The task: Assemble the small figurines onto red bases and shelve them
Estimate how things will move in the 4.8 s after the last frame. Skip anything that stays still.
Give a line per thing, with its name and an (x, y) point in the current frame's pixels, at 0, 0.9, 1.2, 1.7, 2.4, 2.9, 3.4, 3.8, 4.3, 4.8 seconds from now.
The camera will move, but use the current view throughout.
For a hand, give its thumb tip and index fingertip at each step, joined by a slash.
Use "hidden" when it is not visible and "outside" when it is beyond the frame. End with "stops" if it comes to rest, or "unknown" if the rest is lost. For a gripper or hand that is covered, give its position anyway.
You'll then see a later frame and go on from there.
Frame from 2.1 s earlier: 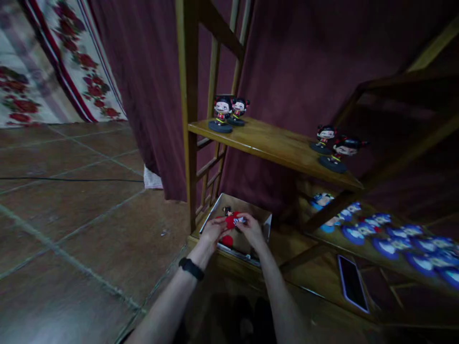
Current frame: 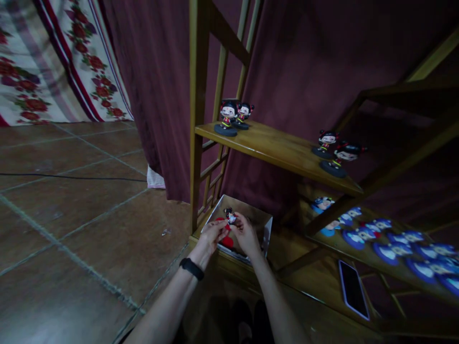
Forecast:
small white-haired cat-eared figurine: (232, 218) (234, 220) (235, 226) (249, 255) (245, 274) (249, 281) (265, 243) (254, 248) (256, 270) (250, 275)
round red base: (227, 226) (232, 228) (234, 234) (248, 267) (244, 284) (247, 292) (263, 258) (253, 262) (253, 280) (248, 285)
left hand: (229, 221)/(227, 222) (236, 225)/(232, 221) (235, 234)/(233, 228) (247, 260)/(246, 255) (253, 285)/(243, 274) (262, 305)/(251, 279) (285, 275)/(263, 243) (264, 274)/(248, 255) (264, 293)/(252, 273) (260, 299)/(248, 279)
right hand: (235, 226)/(234, 214) (236, 224)/(233, 220) (239, 231)/(237, 226) (257, 264)/(254, 256) (253, 288)/(251, 280) (262, 291)/(258, 281) (265, 282)/(259, 270) (267, 277)/(260, 264) (266, 283)/(258, 270) (262, 288)/(253, 275)

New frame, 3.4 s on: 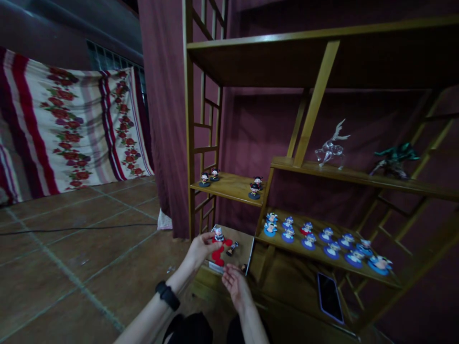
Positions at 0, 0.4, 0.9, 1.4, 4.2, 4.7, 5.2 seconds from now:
small white-haired cat-eared figurine: (218, 234) (222, 246) (226, 263) (221, 264) (244, 180) stops
round red base: (217, 241) (221, 254) (224, 269) (220, 270) (244, 186) stops
left hand: (223, 244)/(221, 238) (226, 259)/(219, 252) (229, 275)/(224, 266) (225, 275)/(221, 268) (247, 188)/(243, 178) stops

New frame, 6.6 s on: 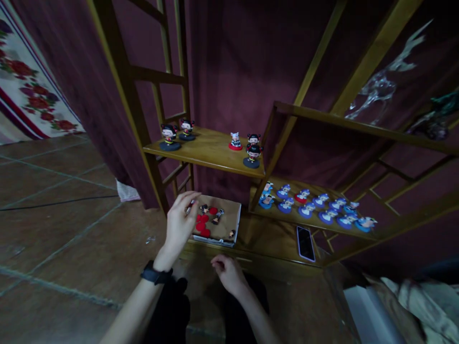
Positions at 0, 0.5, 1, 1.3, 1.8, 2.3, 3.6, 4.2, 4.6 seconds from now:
small white-haired cat-eared figurine: (219, 214) (219, 214) (219, 214) (219, 214) (219, 214) (219, 214) (213, 208) (205, 210) (203, 211)
round red base: (213, 211) (213, 211) (211, 210) (206, 215) (200, 216) (189, 214) (193, 214) stops
left hand: (197, 204)/(201, 195) (203, 217)/(204, 215) (188, 210)/(189, 206) (186, 210)/(187, 206) (203, 214)/(203, 213) (193, 213)/(191, 210) (194, 215)/(194, 212) (195, 214)/(195, 212) (197, 212)/(197, 212)
right hand: (217, 265)/(210, 264) (218, 237)/(212, 237) (211, 213)/(209, 210) (209, 217)/(209, 212) (203, 214)/(200, 215) (221, 211)/(218, 209) (214, 208)/(212, 202) (204, 212)/(203, 209) (203, 212)/(202, 210)

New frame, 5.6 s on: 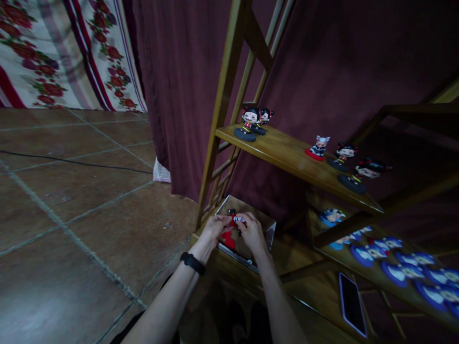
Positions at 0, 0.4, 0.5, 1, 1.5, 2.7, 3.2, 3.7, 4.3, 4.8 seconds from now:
small white-haired cat-eared figurine: (239, 220) (238, 220) (238, 219) (235, 216) (236, 216) (241, 215) (239, 213) (240, 216) (238, 210) (240, 211)
round red base: (232, 222) (232, 222) (233, 220) (235, 224) (236, 225) (242, 210) (238, 219) (239, 209) (238, 218) (239, 220)
left hand: (235, 218)/(233, 220) (237, 221)/(234, 220) (236, 221)/(234, 220) (235, 221)/(234, 217) (235, 221)/(235, 218) (242, 218)/(241, 211) (237, 215)/(235, 209) (238, 215)/(238, 209) (238, 214)/(239, 210) (240, 215)/(239, 212)
right hand: (239, 221)/(234, 216) (238, 222)/(233, 216) (238, 222)/(235, 213) (239, 220)/(238, 216) (239, 221)/(238, 222) (248, 216)/(246, 214) (243, 217)/(242, 212) (245, 217)/(243, 212) stops

